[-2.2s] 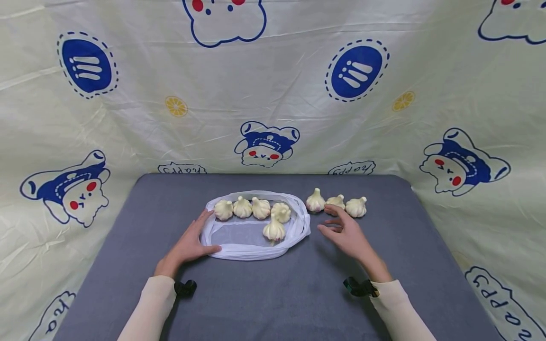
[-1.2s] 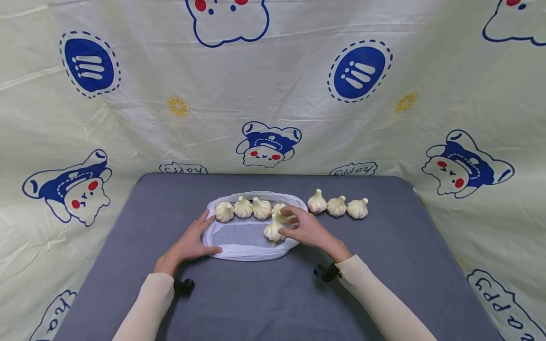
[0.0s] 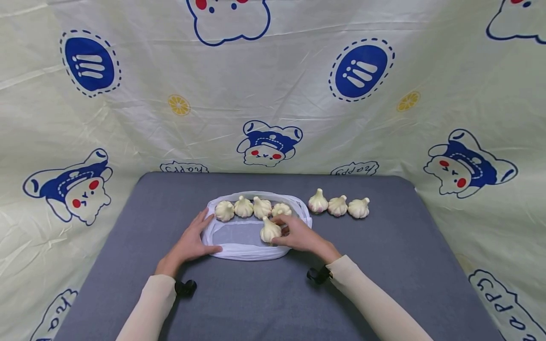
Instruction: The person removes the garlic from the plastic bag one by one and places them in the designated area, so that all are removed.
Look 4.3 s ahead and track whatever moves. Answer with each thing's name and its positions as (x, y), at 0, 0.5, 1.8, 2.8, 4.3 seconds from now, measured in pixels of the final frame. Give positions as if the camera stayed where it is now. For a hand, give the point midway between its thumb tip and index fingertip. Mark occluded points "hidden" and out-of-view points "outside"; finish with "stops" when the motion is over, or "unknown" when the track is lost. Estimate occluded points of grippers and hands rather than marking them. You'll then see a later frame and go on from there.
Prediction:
white garlic bulb: (270, 231) (270, 230) (287, 217) (338, 208) (387, 210)
right hand: (279, 231) (281, 229) (300, 217) (350, 208) (398, 209)

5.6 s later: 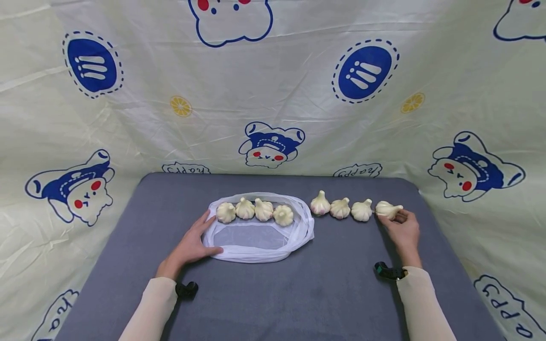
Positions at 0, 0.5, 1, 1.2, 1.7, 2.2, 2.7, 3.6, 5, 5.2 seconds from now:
right hand: (397, 212) (394, 215) (399, 216) (398, 216) (392, 208) (353, 205) (314, 209) (289, 213) (285, 224) (287, 221)

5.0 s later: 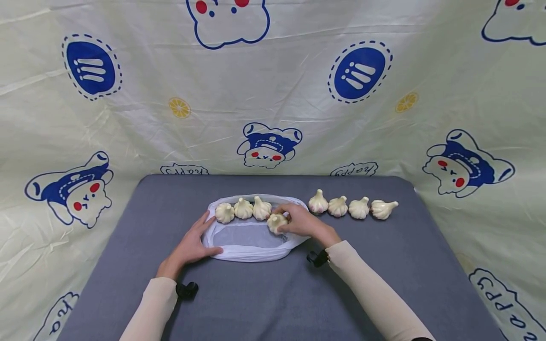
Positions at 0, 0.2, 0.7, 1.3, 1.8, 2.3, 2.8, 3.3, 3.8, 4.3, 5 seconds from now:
white garlic bulb: (277, 223) (278, 221) (286, 214) (313, 207) (321, 216) (322, 221) stops
right hand: (284, 222) (286, 220) (295, 213) (322, 206) (331, 214) (331, 219) (328, 219) (328, 219) (328, 219) (328, 214) (301, 201)

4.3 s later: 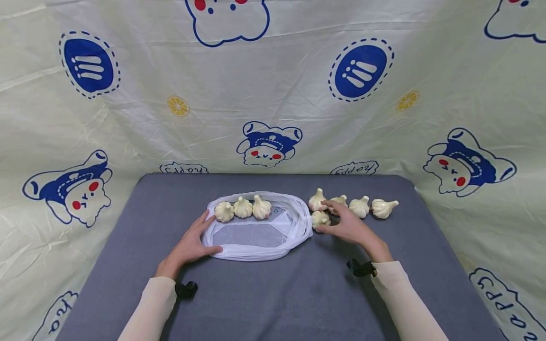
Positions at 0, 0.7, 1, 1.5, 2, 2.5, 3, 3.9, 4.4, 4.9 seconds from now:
white garlic bulb: (261, 208) (261, 208) (261, 208) (261, 208) (261, 208) (261, 208) (261, 208) (263, 205) (270, 203) (281, 203)
right hand: (328, 213) (301, 201) (289, 201) (279, 201) (273, 203) (269, 203) (270, 205) (275, 203) (283, 201) (293, 202)

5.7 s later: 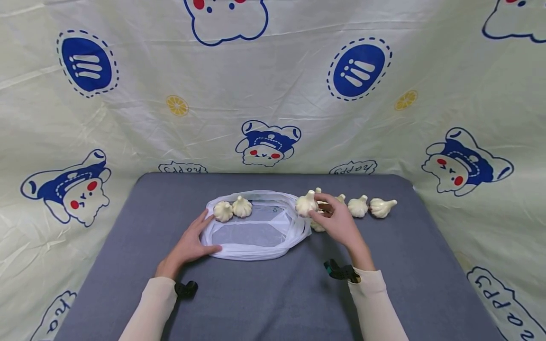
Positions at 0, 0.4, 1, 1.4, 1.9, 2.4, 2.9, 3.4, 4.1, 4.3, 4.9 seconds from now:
white garlic bulb: (306, 205) (322, 205) (337, 209) (340, 213) (340, 219) stops
right hand: (320, 203) (334, 204) (349, 207) (353, 211) (353, 217) (352, 218) (350, 217) (351, 214) (330, 202) (315, 199) (282, 199)

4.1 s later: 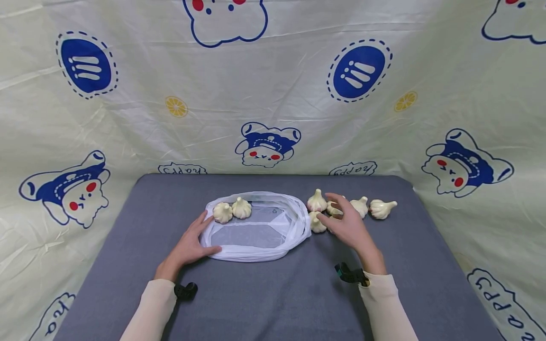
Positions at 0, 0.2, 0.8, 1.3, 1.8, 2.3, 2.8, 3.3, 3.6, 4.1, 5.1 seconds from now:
white garlic bulb: (241, 208) (241, 208) (241, 208) (241, 208) (241, 208) (241, 208) (241, 209) (241, 209) (241, 209) (243, 207) (260, 204)
right hand: (330, 204) (315, 201) (281, 201) (267, 201) (259, 202) (255, 204) (253, 207) (253, 208) (254, 208) (257, 207) (275, 204)

